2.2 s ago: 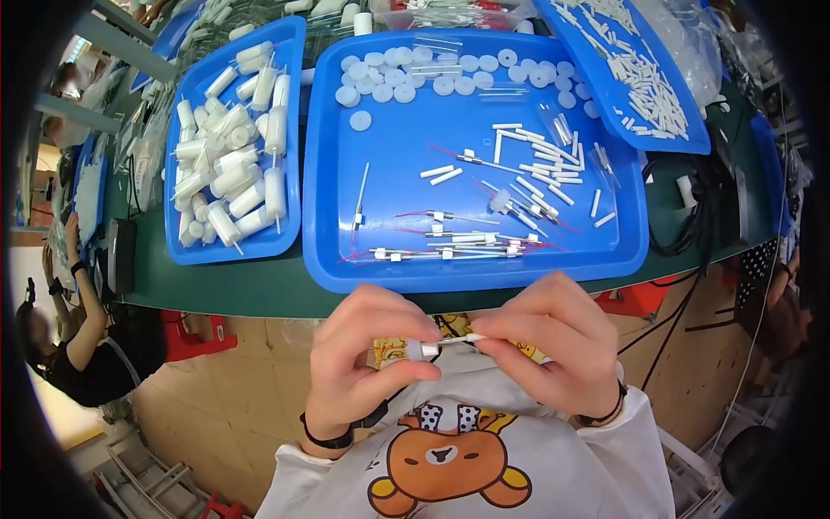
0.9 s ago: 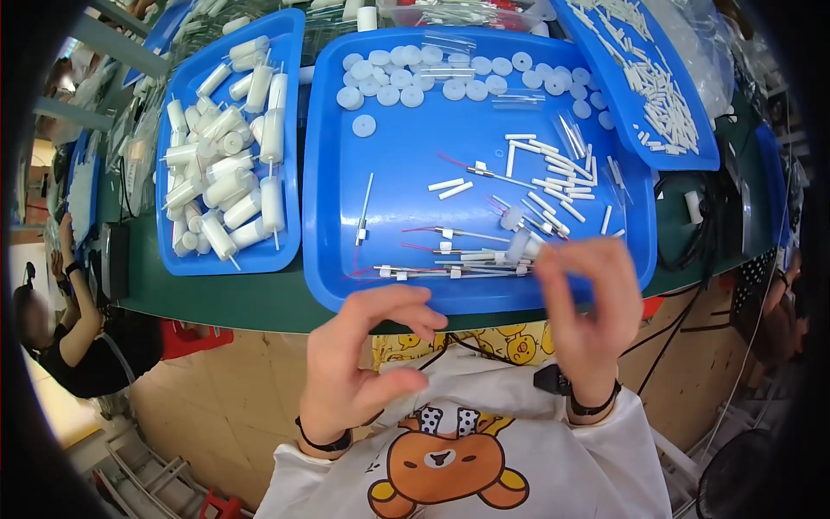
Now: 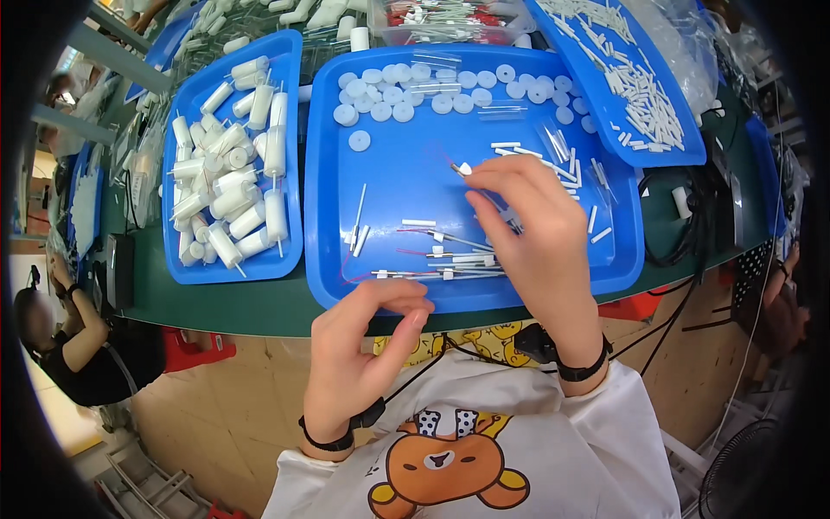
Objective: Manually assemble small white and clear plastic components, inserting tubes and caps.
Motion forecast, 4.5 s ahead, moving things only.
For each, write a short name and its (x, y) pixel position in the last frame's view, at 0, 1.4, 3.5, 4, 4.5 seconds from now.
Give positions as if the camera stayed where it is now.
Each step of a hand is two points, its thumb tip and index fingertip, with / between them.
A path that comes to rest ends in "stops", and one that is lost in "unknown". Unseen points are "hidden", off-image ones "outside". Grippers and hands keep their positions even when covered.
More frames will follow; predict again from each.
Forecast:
thin stem with white collar and red wires: (468, 173) (496, 301) (460, 350) (417, 339) (398, 328)
round translucent cap: (359, 140) (406, 274) (446, 351) (398, 347) (379, 332)
left hand: (415, 312)/(412, 291) (391, 285)/(397, 245) (442, 376)/(439, 349) (407, 368)/(389, 333) (381, 352)/(365, 314)
right hand: (483, 204)/(485, 183) (498, 311)/(489, 276) (473, 365)/(464, 356) (559, 236)/(561, 223) (567, 224)/(573, 213)

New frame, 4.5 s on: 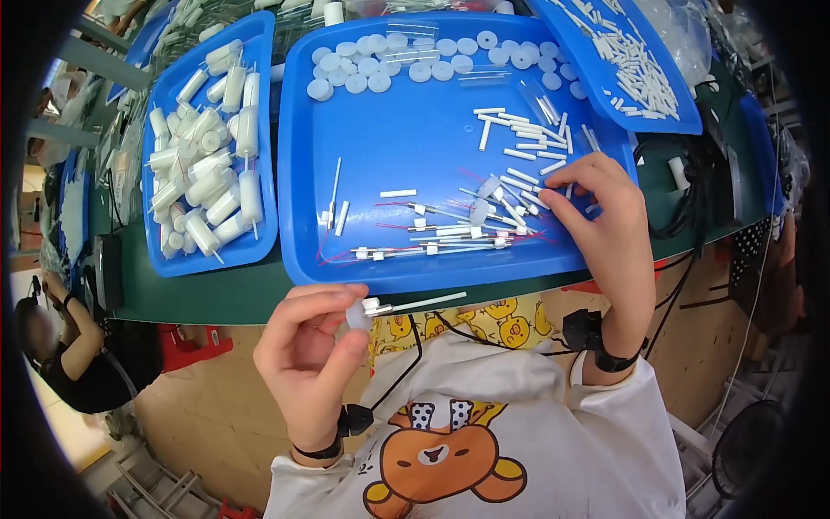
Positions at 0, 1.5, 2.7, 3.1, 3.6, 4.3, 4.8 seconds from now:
thin stem with white collar and red wires: (380, 309) (392, 300) (432, 340) (433, 333) (440, 322) (455, 336) (460, 318)
round translucent cap: (358, 314) (372, 306) (414, 343) (416, 335) (423, 324) (442, 336) (444, 320)
short thin white sleeve: (558, 192) (500, 284) (459, 334) (457, 335) (461, 322) (473, 339) hidden
left hand: (363, 336)/(342, 296) (382, 334)/(358, 293) (420, 362)/(410, 349) (422, 355)/(414, 340) (432, 347)/(425, 329) (441, 360)/(439, 336) (448, 341)/(441, 305)
right hand: (560, 193)/(565, 182) (499, 297)/(503, 273) (465, 338)/(467, 318) (462, 344)/(461, 321) (467, 336)/(460, 308) (473, 354)/(471, 329) (484, 335)/(486, 315)

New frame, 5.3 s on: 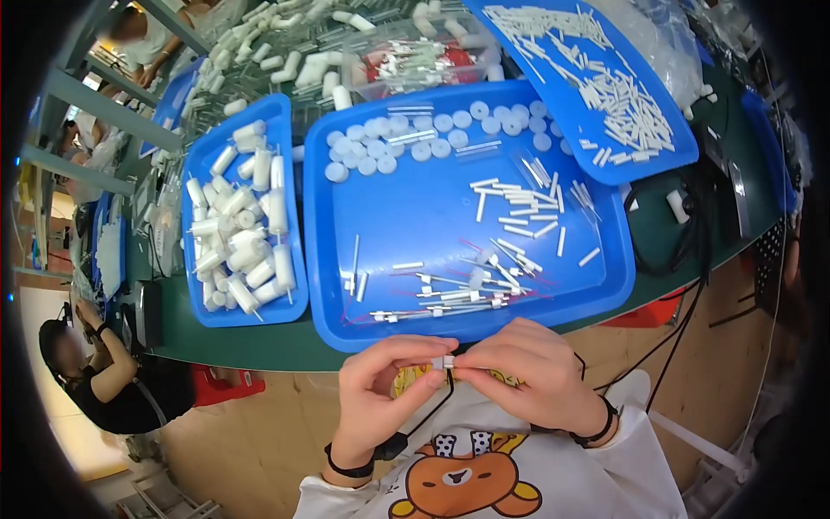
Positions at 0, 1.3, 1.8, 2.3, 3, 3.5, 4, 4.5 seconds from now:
thin stem with white collar and red wires: (449, 362) (464, 319) (463, 318) (459, 317) (494, 350) hidden hidden hidden
round translucent cap: (438, 363) (452, 323) (451, 321) (449, 320) (483, 353) hidden hidden hidden
first handful of white cylinders: hidden (316, 70) (318, 75) (292, 49) (370, 282) stops
left hand: (438, 374)/(436, 345) (314, 89)/(323, 59) (315, 95)/(322, 65) (299, 79)/(302, 44) (234, 69)/(245, 64) (228, 48)/(216, 46) (241, 50)/(235, 39) (226, 49)/(223, 43)
right hand: (466, 374)/(469, 362) (480, 334)/(481, 321) (480, 334)/(480, 323) (476, 335)/(477, 322) (506, 347)/(497, 337) (516, 348)/(511, 336) (520, 347)/(519, 334) (517, 341)/(514, 328)

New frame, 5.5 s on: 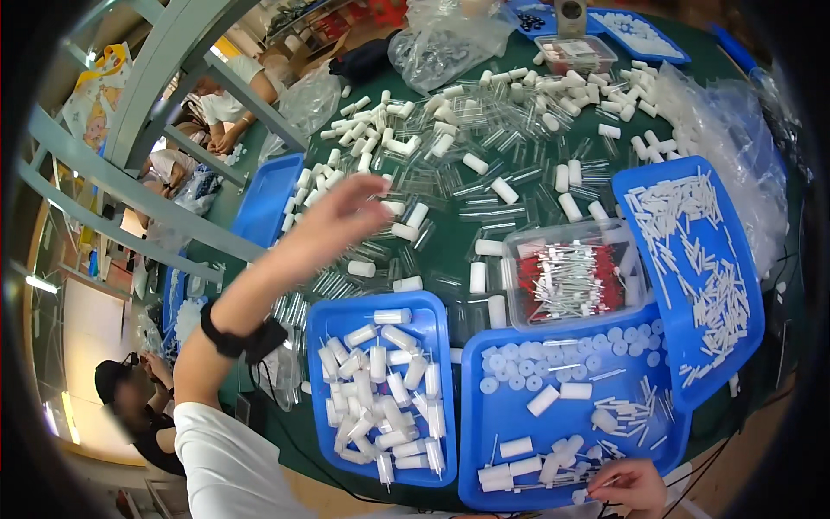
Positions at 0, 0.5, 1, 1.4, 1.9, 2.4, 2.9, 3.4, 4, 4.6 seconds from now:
thin stem with white collar and red wires: (587, 494) (591, 491) (588, 493) (587, 492) (591, 488) (571, 509) (564, 515) outside (674, 478) (647, 507)
round translucent cap: (580, 497) (583, 494) (581, 496) (579, 495) (583, 492) (561, 512) (554, 516) outside (681, 473) (653, 497)
third handful of white cylinders: (324, 179) (317, 175) (326, 180) (311, 178) (545, 388) (582, 440) stops
white foam cylinder: hidden hidden hidden hidden hidden (607, 439) (607, 439) (607, 439) (605, 444) (615, 510)
left hand: (376, 223)/(375, 193) (327, 179)/(316, 161) (336, 189)/(331, 167) (320, 180)/(314, 163) (534, 424)/(570, 387) (491, 516)/(513, 493) outside/(545, 510) outside/(604, 511) (595, 459)/(611, 442) (610, 517)/(615, 494)
right hand: (594, 496)/(593, 487) (595, 495)/(596, 486) (594, 497)/(594, 487) (593, 496)/(593, 488) (596, 492)/(596, 483) (579, 514)/(580, 506) outside/(576, 514) outside/(614, 505) (683, 477)/(680, 460) (658, 506)/(647, 482)

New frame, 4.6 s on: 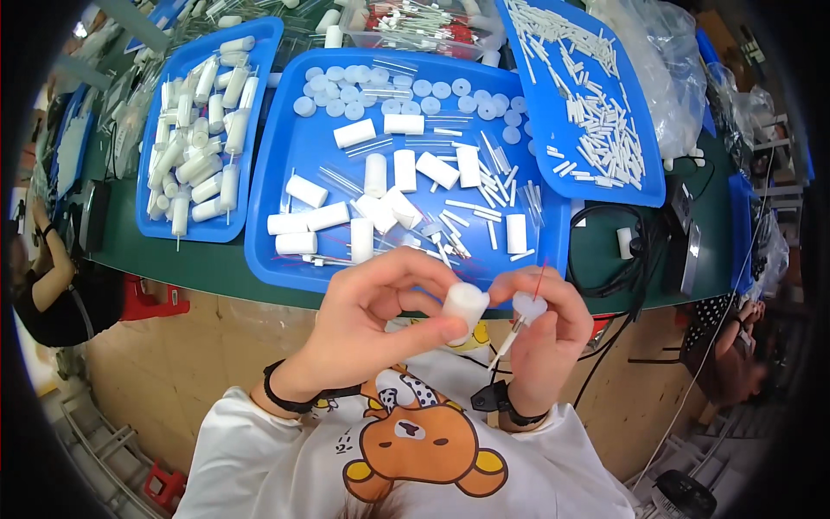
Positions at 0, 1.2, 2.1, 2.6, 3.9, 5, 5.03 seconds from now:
thin stem with white collar and red wires: (519, 324) (457, 305) (445, 303) (460, 306) (538, 314) (480, 340) (477, 340)
round translucent cap: (529, 306) (462, 294) (451, 293) (470, 300) (553, 316) (492, 340) (489, 340)
white foam cylinder: (463, 311) (439, 304) (434, 307) (444, 313) (517, 309) (464, 340) (462, 340)
left hand: (454, 326)/(460, 278) (428, 307)/(447, 264) (430, 319)/(418, 267) (450, 332)/(434, 301) (417, 278)/(418, 245) (441, 363)/(449, 315) (444, 365)/(451, 316)
right hand: (540, 324)/(514, 276) (442, 307)/(453, 267) (460, 304)/(450, 269) (477, 314)/(471, 278) (493, 337)/(515, 291) (441, 361)/(444, 324) (441, 362)/(443, 324)

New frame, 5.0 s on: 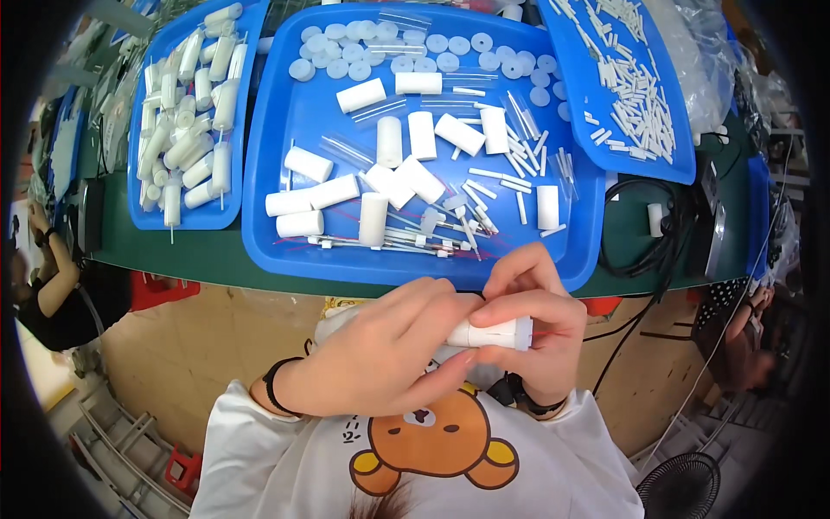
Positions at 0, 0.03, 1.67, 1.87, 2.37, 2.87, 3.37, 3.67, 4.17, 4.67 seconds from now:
round translucent cap: (524, 333) (521, 334) (467, 303) (456, 333) (443, 337) (433, 310) (431, 318) (428, 321) (422, 311) (404, 309)
white foam cylinder: (493, 333) (491, 334) hidden hidden (439, 350) (429, 325) (428, 327) (426, 328) (421, 323) (405, 321)
clear plastic tube: (458, 333) (460, 335) hidden hidden (439, 350) (429, 324) (429, 326) (426, 327) (421, 322) (405, 320)
left hand: (467, 357)/(476, 305) (469, 359)/(479, 306) (454, 317)/(486, 259) (449, 335)/(488, 287) (446, 350)/(469, 340) (432, 332)/(450, 338) (439, 331)/(450, 333) (438, 325)/(446, 334) (427, 321)/(440, 329) (415, 323)/(419, 336)
right hand: (466, 356)/(471, 316) (466, 357)/(470, 317) (468, 318)/(482, 295) (469, 344)/(470, 326) (441, 359)/(470, 317) (405, 348)/(412, 307) (396, 334)/(395, 310) (398, 333)/(401, 302) (399, 345)/(402, 303) (383, 349)/(393, 301)

